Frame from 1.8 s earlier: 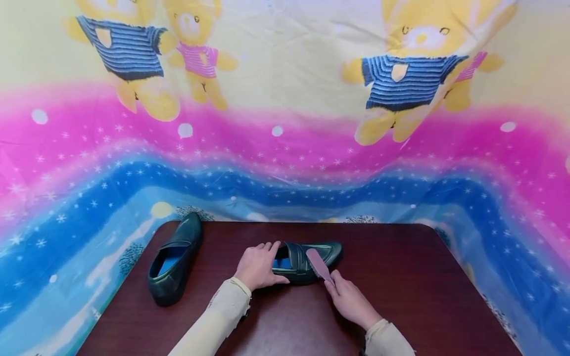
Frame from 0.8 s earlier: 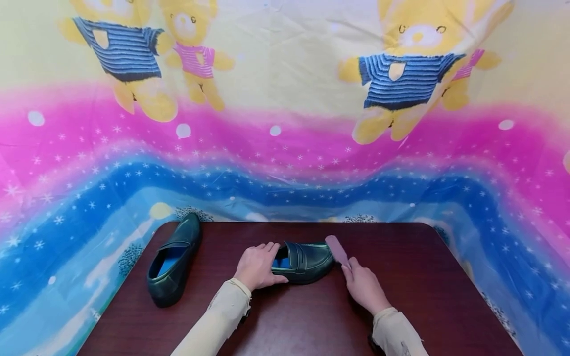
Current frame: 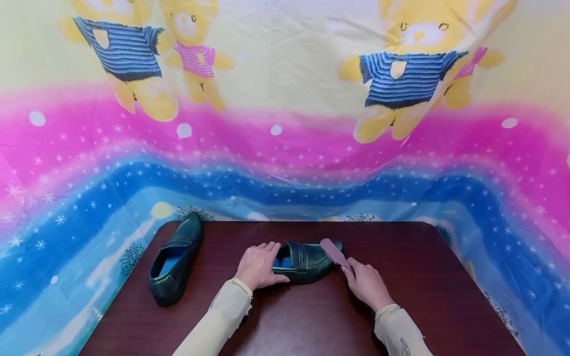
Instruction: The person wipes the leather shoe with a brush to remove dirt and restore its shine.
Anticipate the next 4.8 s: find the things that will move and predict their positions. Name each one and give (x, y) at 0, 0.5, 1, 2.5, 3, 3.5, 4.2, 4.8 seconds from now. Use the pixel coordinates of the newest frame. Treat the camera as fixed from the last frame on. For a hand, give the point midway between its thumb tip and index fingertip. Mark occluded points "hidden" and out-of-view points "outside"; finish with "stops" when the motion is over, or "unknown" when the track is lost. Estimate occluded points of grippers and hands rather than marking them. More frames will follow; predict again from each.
pink shoe brush: (336, 254) (337, 252) (331, 256) (334, 253) (346, 248) (322, 250) (324, 251) (345, 247)
right hand: (347, 273) (346, 268) (342, 271) (347, 263) (355, 259) (331, 256) (332, 258) (355, 255)

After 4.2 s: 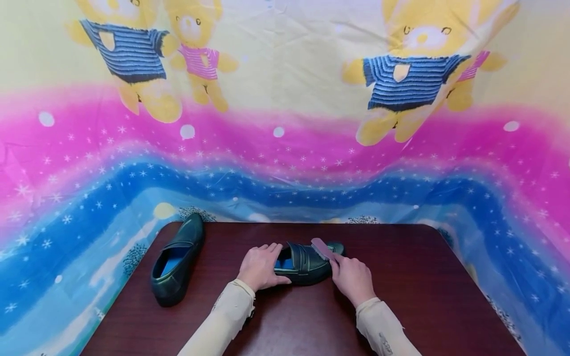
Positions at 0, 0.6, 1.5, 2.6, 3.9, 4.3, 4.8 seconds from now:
pink shoe brush: (326, 252) (347, 249) (319, 252) (336, 250) (330, 249) (339, 247) (315, 249)
right hand: (334, 260) (357, 257) (328, 261) (344, 262) (339, 261) (346, 258) (324, 259)

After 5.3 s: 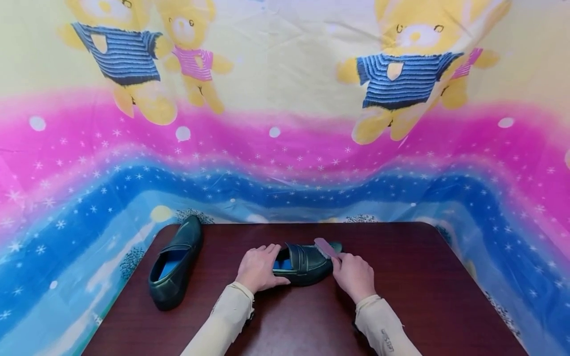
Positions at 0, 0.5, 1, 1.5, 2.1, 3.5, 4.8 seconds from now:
dark green leather loafer: (297, 265) (297, 265) (297, 265) (297, 266) (304, 250) (298, 271) (309, 263)
pink shoe brush: (328, 250) (341, 248) (344, 248) (347, 248) (344, 235) (328, 240) (298, 258)
left hand: (287, 265) (287, 265) (287, 265) (272, 278) (279, 261) (263, 271) (278, 256)
right hand: (336, 261) (351, 259) (353, 259) (356, 259) (354, 248) (340, 259) (311, 280)

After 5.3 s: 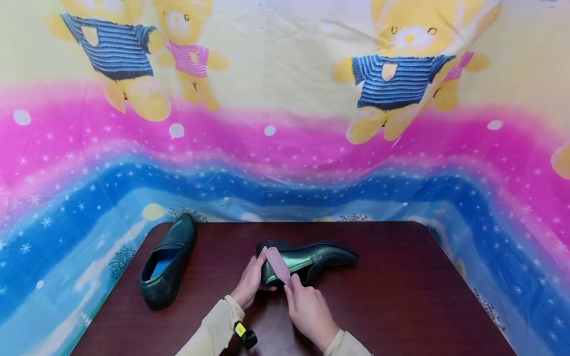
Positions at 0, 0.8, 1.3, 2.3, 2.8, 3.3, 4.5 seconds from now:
pink shoe brush: (281, 268) (301, 260) (284, 265) (287, 265) (296, 263) (303, 257) (307, 260)
right hand: (291, 290) (313, 281) (298, 287) (301, 286) (310, 285) (316, 278) (318, 279)

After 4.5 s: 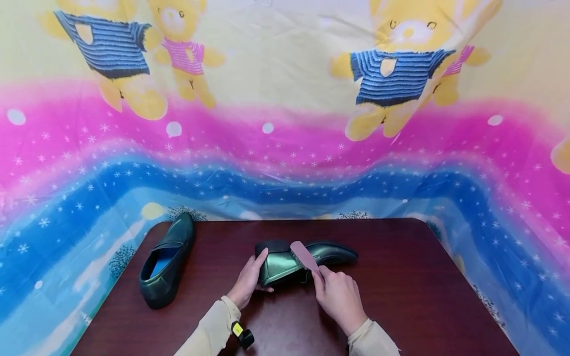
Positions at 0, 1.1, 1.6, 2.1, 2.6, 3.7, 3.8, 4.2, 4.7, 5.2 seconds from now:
pink shoe brush: (306, 258) (305, 258) (319, 256) (331, 253) (301, 260) (320, 254) (314, 256) (300, 261) (325, 253) (304, 257)
right hand: (318, 277) (317, 276) (331, 273) (342, 270) (313, 276) (332, 270) (327, 272) (312, 279) (336, 271) (318, 274)

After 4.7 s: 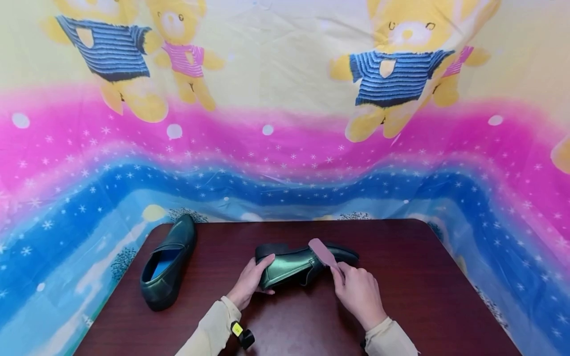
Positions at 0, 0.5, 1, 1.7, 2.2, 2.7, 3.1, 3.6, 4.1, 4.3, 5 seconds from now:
pink shoe brush: (325, 254) (305, 258) (315, 256) (320, 246) (329, 246) (342, 243) (309, 245) (333, 244) (332, 242) (315, 245) (335, 242)
right hand: (337, 272) (319, 275) (326, 274) (331, 268) (339, 261) (349, 264) (322, 264) (344, 262) (342, 263) (329, 265) (344, 261)

